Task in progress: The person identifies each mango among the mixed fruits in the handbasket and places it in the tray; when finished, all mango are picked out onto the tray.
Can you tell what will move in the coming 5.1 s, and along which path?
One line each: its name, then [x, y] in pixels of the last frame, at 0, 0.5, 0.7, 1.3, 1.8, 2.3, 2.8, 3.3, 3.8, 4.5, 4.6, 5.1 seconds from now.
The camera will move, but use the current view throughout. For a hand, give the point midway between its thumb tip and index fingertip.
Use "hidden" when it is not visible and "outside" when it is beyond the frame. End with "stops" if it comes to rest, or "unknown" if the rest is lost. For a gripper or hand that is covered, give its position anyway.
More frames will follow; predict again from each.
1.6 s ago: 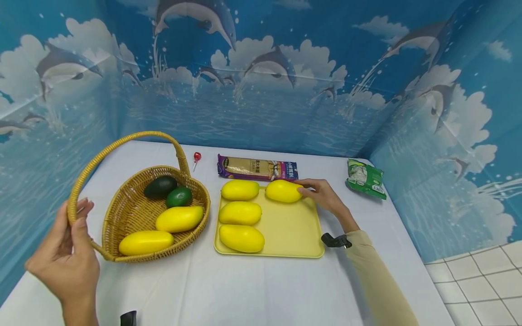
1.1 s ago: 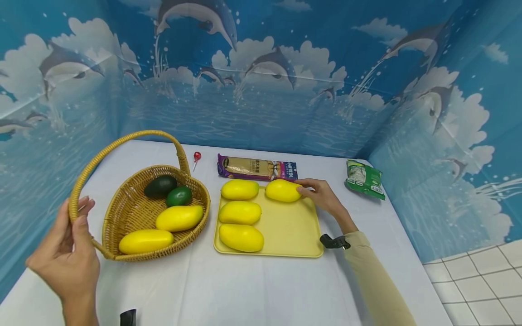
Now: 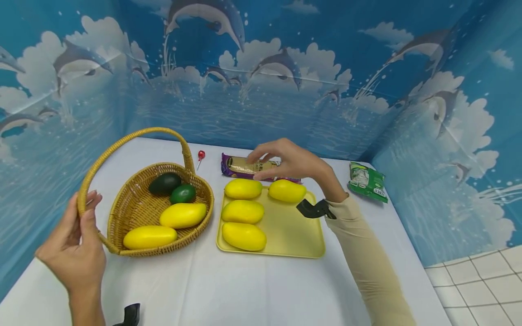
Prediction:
yellow mango: [150, 237] [150, 237] [150, 237] [150, 237] [150, 238] [148, 237] [143, 234] [144, 219] [165, 211] [212, 200] [221, 199] [260, 200]
right hand: [259, 171] [195, 191] [178, 198] [153, 214] [155, 225] [153, 234] [148, 229] [149, 213] [173, 204] [224, 195] [234, 193] [273, 198]

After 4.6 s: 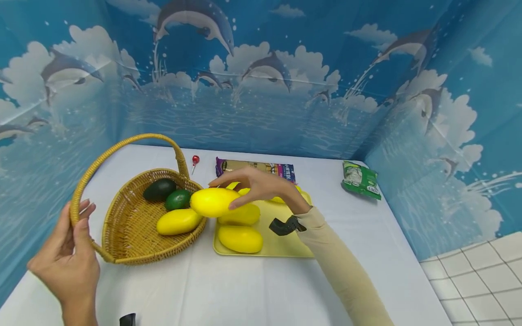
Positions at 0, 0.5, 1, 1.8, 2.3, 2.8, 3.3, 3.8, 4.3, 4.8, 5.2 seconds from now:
yellow mango: [215, 202] [254, 201] [278, 204] [285, 212] [283, 212] [281, 211] stops
yellow mango: [179, 222] [179, 222] [179, 222] [179, 222] [179, 222] [179, 222] [179, 222] [179, 222] [179, 222] [178, 221] [136, 236]
right hand: [228, 195] [268, 199] [291, 203] [298, 211] [296, 212] [296, 211] [297, 211] [298, 198] [245, 202] [198, 211] [172, 215]

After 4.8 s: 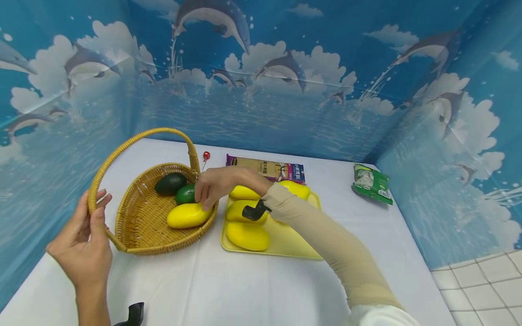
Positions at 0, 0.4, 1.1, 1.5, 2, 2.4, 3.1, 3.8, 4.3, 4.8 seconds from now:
yellow mango: [189, 216] [149, 228] [160, 222] [153, 226] [154, 224] [153, 216] [176, 208] [209, 204] [241, 204] [275, 215]
right hand: [208, 207] [183, 210] [161, 213] [161, 216] [162, 218] [164, 211] [184, 204] [219, 199] [253, 202] [286, 214]

